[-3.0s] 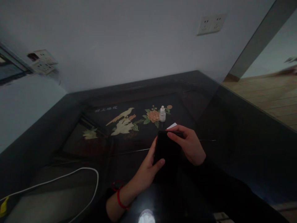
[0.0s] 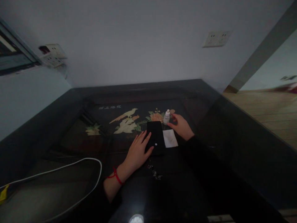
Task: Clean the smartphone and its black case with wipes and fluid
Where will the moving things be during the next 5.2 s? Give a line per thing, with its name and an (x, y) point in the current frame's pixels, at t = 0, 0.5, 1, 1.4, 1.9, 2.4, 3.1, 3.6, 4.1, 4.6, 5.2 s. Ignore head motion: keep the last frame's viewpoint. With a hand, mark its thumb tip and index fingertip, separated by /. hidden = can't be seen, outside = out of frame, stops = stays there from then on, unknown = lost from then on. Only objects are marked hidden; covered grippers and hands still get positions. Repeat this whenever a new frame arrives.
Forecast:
left hand: (152, 147)/(151, 134) (152, 147)/(151, 133) (143, 137)/(144, 131) (137, 133)/(136, 130) (139, 133)/(138, 129) (143, 135)/(141, 128) (147, 141)/(143, 127) (147, 141)/(144, 128) (149, 142)/(147, 130) (146, 142)/(145, 129) (150, 143)/(149, 134)
right hand: (168, 122)/(169, 117) (167, 126)/(168, 122) (185, 125)/(189, 127) (184, 128)/(184, 127) (183, 129)/(182, 127) (168, 136)/(167, 132) (165, 141)/(164, 136) (165, 141)/(163, 134) (165, 142)/(166, 140) stops

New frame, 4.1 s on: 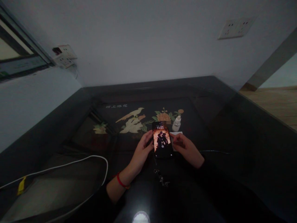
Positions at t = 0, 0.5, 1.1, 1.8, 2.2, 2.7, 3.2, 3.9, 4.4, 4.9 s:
black smartphone: (162, 139) (162, 140) (162, 139) (156, 134) (165, 148) (157, 145) (157, 145) (160, 144) (160, 147) (162, 150)
black phone case: (162, 141) (162, 141) (162, 140) (156, 135) (165, 148) (157, 145) (156, 145) (160, 144) (160, 147) (161, 150)
left hand: (155, 144)/(153, 132) (153, 144)/(152, 130) (157, 145)/(156, 136) (153, 139)/(146, 127) (157, 148)/(156, 136) (145, 134)/(142, 133) (144, 137)/(141, 134) (147, 136)/(146, 136) (147, 135)/(146, 133) (150, 138)/(148, 136)
right hand: (173, 145)/(175, 143) (172, 145)/(171, 141) (172, 147)/(173, 143) (175, 146)/(174, 140) (189, 140)/(183, 135) (179, 157)/(174, 141) (181, 156)/(175, 142) (185, 154)/(175, 139) (186, 155)/(176, 142) (188, 152)/(178, 147)

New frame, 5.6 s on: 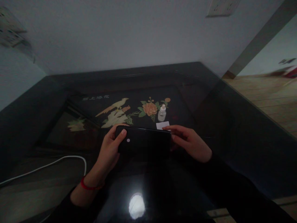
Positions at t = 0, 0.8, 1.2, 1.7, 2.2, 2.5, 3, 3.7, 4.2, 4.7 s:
black smartphone: (144, 141) (149, 142) (146, 144) (146, 145) (148, 142) (156, 151) (169, 147) (141, 143) (143, 140) (145, 136)
black phone case: (144, 141) (148, 141) (147, 141) (145, 124) (145, 126) (139, 151) (136, 145) (122, 135) (122, 135) (126, 134)
left hand: (127, 129)/(127, 128) (134, 138)/(137, 132) (120, 134)/(134, 135) (116, 138)/(125, 135) (122, 139)/(136, 127) (133, 154)/(144, 135) (129, 138)/(126, 123) (119, 138)/(122, 127) (126, 139)/(130, 127) (130, 141)/(128, 126)
right hand: (170, 139)/(162, 131) (170, 133)/(168, 125) (171, 135)/(165, 123) (168, 140)/(165, 120) (171, 131)/(169, 117) (174, 128)/(169, 122) (178, 123)/(173, 120) (141, 121)/(143, 115) unknown

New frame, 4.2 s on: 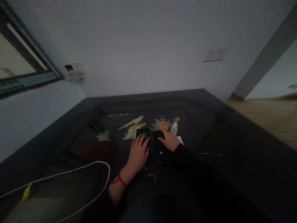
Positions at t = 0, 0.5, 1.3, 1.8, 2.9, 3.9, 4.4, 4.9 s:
black smartphone: (162, 147) (163, 145) (166, 139) (170, 145) stops
white dropper cap: (175, 125) (175, 125) (175, 125) (175, 125) (176, 124) (176, 123) (195, 116) (185, 135)
left hand: (146, 148)/(149, 138) (149, 150)/(148, 137) (149, 149)/(148, 137) (150, 148)/(149, 138) (172, 135)/(170, 128) (178, 129)/(174, 127) stops

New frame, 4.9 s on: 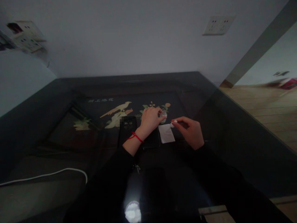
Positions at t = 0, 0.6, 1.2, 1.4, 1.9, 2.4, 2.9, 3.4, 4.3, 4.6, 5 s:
black phone case: (127, 130) (127, 130) (127, 130) (127, 130) (127, 130) (127, 130) (129, 136) (130, 137) (154, 159) (156, 167) (154, 168)
white wipe: (167, 133) (167, 133) (167, 133) (167, 133) (167, 133) (166, 134) (164, 132) (171, 128) (168, 128) (160, 135) (157, 140)
white dropper cap: (173, 124) (182, 99) (165, 108) stops
left hand: (165, 117)/(162, 115) (165, 117)/(162, 114) (165, 116)/(161, 114) (165, 116)/(161, 114) (166, 117)/(161, 114) (158, 115)/(155, 108) (125, 133)/(123, 128) (125, 128)/(126, 123) (149, 149)/(161, 149) (153, 154)/(165, 161) (150, 153)/(164, 159)
right hand: (173, 122)/(172, 123) (183, 96)/(181, 96) (164, 108)/(161, 106) (163, 109)/(161, 109) (164, 105)/(170, 113) (168, 132)/(172, 127) (164, 131)/(166, 127) (171, 123)/(170, 123) (171, 131)/(168, 126) (164, 141)/(156, 134) (162, 146)/(153, 140)

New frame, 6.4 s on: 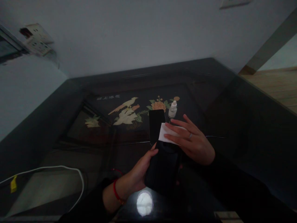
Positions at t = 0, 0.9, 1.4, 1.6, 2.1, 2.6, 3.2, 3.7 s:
white wipe: (169, 133) (173, 131) (179, 127) (182, 126) (177, 128) (171, 137) (176, 132) (171, 137)
left hand: (159, 149)/(173, 154) (161, 150)/(168, 146) (164, 154)/(167, 140) (163, 153)/(165, 141) (160, 151)/(173, 154) (158, 147)/(174, 155) (158, 147)/(172, 155) (155, 146)/(171, 154)
right hand: (176, 138)/(165, 136) (185, 132)/(174, 131) (180, 134)/(171, 123) (184, 132)/(174, 123) (178, 138)/(165, 130) (172, 147)/(162, 140) (177, 142)/(165, 135) (173, 147)/(163, 139)

